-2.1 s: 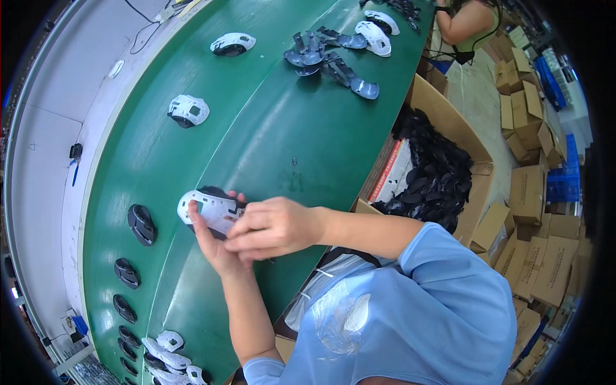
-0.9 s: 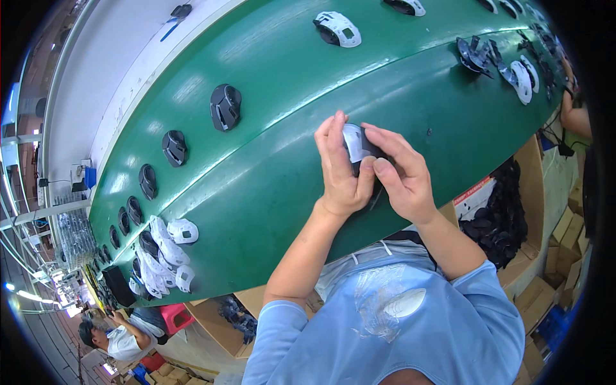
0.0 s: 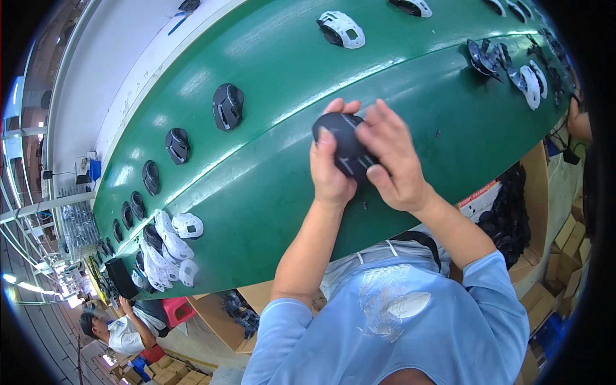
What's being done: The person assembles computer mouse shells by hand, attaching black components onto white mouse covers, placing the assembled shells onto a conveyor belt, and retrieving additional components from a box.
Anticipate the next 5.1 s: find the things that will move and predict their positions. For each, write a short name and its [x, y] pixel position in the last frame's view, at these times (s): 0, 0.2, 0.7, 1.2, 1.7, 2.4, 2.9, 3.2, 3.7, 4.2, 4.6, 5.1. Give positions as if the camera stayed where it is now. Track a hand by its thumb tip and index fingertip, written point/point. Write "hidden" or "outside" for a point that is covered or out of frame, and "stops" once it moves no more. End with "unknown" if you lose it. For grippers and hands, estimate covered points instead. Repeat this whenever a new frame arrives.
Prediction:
white mouse cover: [345, 144] [338, 147] [336, 151] [333, 136] [266, 87] stops
white mouse cover: [341, 30] [341, 30] [341, 30] [341, 30] [341, 30] [330, 79] [352, 126] [335, 128] [336, 143] [331, 146] [337, 152] [346, 169]
black mouse top panel: [345, 144] [338, 147] [336, 151] [332, 136] [266, 87] stops
small black side grip: hidden hidden hidden hidden hidden hidden hidden hidden hidden hidden [484, 197] [367, 155]
left hand: [323, 132]/[338, 100] [309, 132]/[329, 99] [317, 140]/[330, 112] [323, 125]/[323, 131] [309, 49]/[328, 19] [341, 96]/[329, 59] [360, 142]/[351, 113] [324, 110]/[350, 103] [314, 124]/[343, 115] [312, 127]/[341, 116] [323, 135]/[335, 122] [357, 189]/[324, 148]
right hand: [368, 165]/[364, 125] [362, 154]/[365, 131] [348, 174]/[353, 129] [342, 147]/[344, 113] [456, 148]/[451, 139] [481, 220]/[484, 211] [486, 230]/[489, 222] [489, 218]/[492, 213] [447, 127]/[445, 116] [477, 198]/[482, 202] [486, 194]/[488, 194] [380, 160]/[378, 146]

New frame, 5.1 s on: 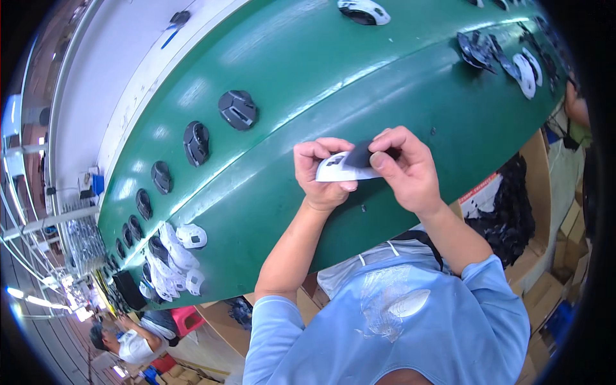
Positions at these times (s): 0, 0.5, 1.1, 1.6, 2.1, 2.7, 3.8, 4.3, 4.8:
white mouse cover: [345, 168] [345, 167] [335, 158] [344, 148] [308, 138] [334, 117] [338, 140] [335, 145] [332, 145]
black mouse top panel: [506, 61] [506, 61] [506, 61] [506, 61] [506, 61] [502, 54] [353, 134] [335, 142] [333, 144]
small black side grip: [364, 154] [363, 155] [354, 155] [353, 125] hidden hidden hidden hidden hidden
left hand: [356, 188]/[322, 150] [358, 187]/[322, 149] [341, 170]/[317, 143] [331, 126]/[338, 119] [289, 123]/[296, 117] [364, 126]/[332, 85] [319, 153]/[320, 108] [332, 149]/[322, 108] [302, 136]/[319, 105]
right hand: [377, 158]/[374, 144] [378, 154]/[363, 139] [364, 172]/[356, 146] [354, 133]/[362, 131] [337, 137]/[335, 127] [508, 77]/[507, 60] [359, 152]/[359, 116] [356, 166]/[345, 133] [356, 156]/[350, 143]

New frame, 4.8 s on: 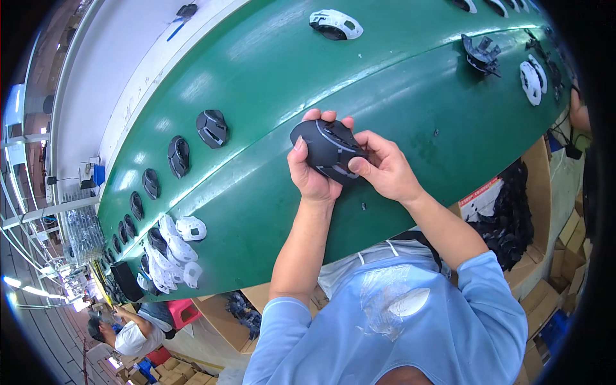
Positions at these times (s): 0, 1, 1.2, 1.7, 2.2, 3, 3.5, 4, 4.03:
white mouse cover: [329, 149] [326, 116] [268, 78] [238, 85] stops
white mouse cover: [336, 24] [336, 24] [336, 24] [326, 44] [352, 105] [309, 174] [316, 161] [321, 154] [320, 155]
black mouse top panel: [329, 149] [326, 116] [268, 78] [238, 85] stops
small black side grip: hidden hidden hidden hidden [499, 209] [328, 164] [327, 168] [336, 160] [332, 162]
left hand: [297, 141]/[316, 109] [299, 95]/[307, 106] [259, 59]/[244, 61] [306, 60]/[303, 31] [340, 128]/[336, 117] [296, 180]/[299, 141] [292, 161]/[308, 140] [295, 153]/[311, 138] [294, 152]/[311, 138]
right hand: [351, 163]/[346, 148] [344, 130]/[341, 99] [393, 135]/[388, 107] [521, 191]/[520, 188] [497, 213]/[498, 209] [344, 165]/[326, 139] [339, 174]/[332, 154] [346, 171]/[345, 151] [346, 174]/[345, 154]

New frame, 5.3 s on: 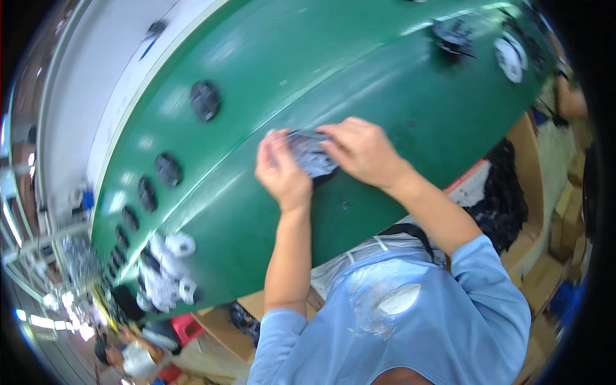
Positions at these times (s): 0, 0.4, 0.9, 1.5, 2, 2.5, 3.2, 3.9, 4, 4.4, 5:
white mouse cover: [310, 154] [303, 125] [305, 135] [309, 144] [307, 148] [301, 155] [309, 162] [253, 74] [230, 85] stops
white mouse cover: [180, 244] [180, 244] [180, 244] [180, 244] [180, 244] [180, 244] [180, 244] [180, 244] [180, 244] [185, 250] [235, 169]
black mouse top panel: hidden [465, 36] [448, 36] [318, 144] [308, 148] [300, 155] [310, 162] [253, 74] [230, 85] stops
small black side grip: [308, 134] [298, 133] [307, 156] hidden hidden hidden hidden hidden hidden hidden hidden
left hand: [275, 134]/[287, 131] [269, 124]/[290, 115] [279, 126]/[300, 104] [293, 160]/[314, 111] [301, 174]/[298, 114] [267, 148]/[295, 111] [298, 170]/[299, 147] [240, 64]/[227, 72] [215, 95]/[197, 98] [189, 267]/[174, 238] [249, 171]/[222, 161]
right hand: [326, 142]/[322, 127] [330, 138]/[326, 126] [457, 40]/[458, 34] [328, 141]/[324, 120] [324, 165]/[317, 132] [337, 161]/[338, 130] [312, 183]/[315, 148] [333, 79]/[329, 55] [337, 82]/[329, 63] [328, 115]/[317, 102] [485, 178]/[486, 176]

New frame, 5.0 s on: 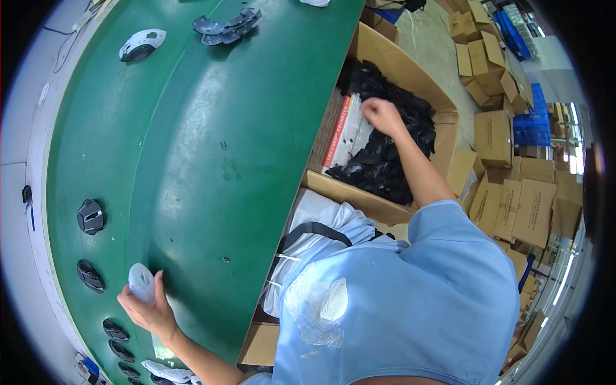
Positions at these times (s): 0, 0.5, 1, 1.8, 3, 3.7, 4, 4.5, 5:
white mouse cover: [141, 283] [160, 280] [156, 279] [179, 260] [168, 265] [166, 268] [166, 267] [176, 251] [160, 259]
small black side grip: hidden hidden hidden [356, 116] [180, 263] [175, 254] [173, 251] [173, 227] [156, 241]
left hand: [153, 274]/[130, 283] [171, 278]/[139, 266] [172, 274]/[138, 256] [142, 271]/[163, 233] [158, 281]/[158, 248] [157, 279]/[156, 256] [158, 271]/[153, 256] [158, 248]/[165, 232] [141, 279]/[141, 253]
right hand: [364, 109]/[364, 106] [369, 144]/[365, 135] [375, 118]/[371, 113] [354, 124]/[355, 111] [200, 261]/[184, 260] [197, 256]/[181, 252] [190, 251]/[177, 245] [176, 231]/[171, 225] [173, 237]/[166, 228]

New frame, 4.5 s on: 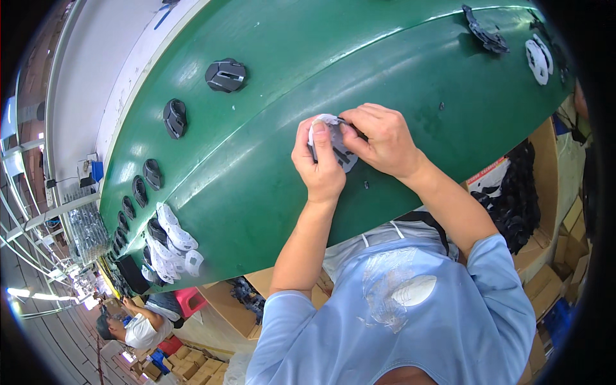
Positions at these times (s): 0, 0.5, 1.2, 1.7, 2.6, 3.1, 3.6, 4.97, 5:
white mouse cover: [333, 142] [312, 136] [310, 144] [338, 137] [336, 134] [323, 142] [320, 143] hidden hidden
black mouse top panel: hidden [497, 42] [487, 61] [350, 148] [336, 134] [316, 141] [316, 143] hidden hidden
small black side grip: [346, 123] [322, 119] [299, 155] hidden hidden hidden hidden hidden hidden
left hand: [318, 126]/[330, 120] [277, 134]/[292, 115] [282, 121]/[308, 96] [310, 149]/[330, 94] [337, 163]/[321, 98] [312, 147]/[320, 100] [278, 138]/[307, 103] [287, 8]/outside [293, 8]/outside
right hand: [347, 129]/[347, 120] [341, 131]/[341, 118] [485, 69]/[486, 60] [359, 146]/[359, 113] [357, 155]/[352, 118] [350, 167]/[333, 130] [346, 164]/[345, 140] [512, 185]/[511, 180] [504, 189]/[504, 183]

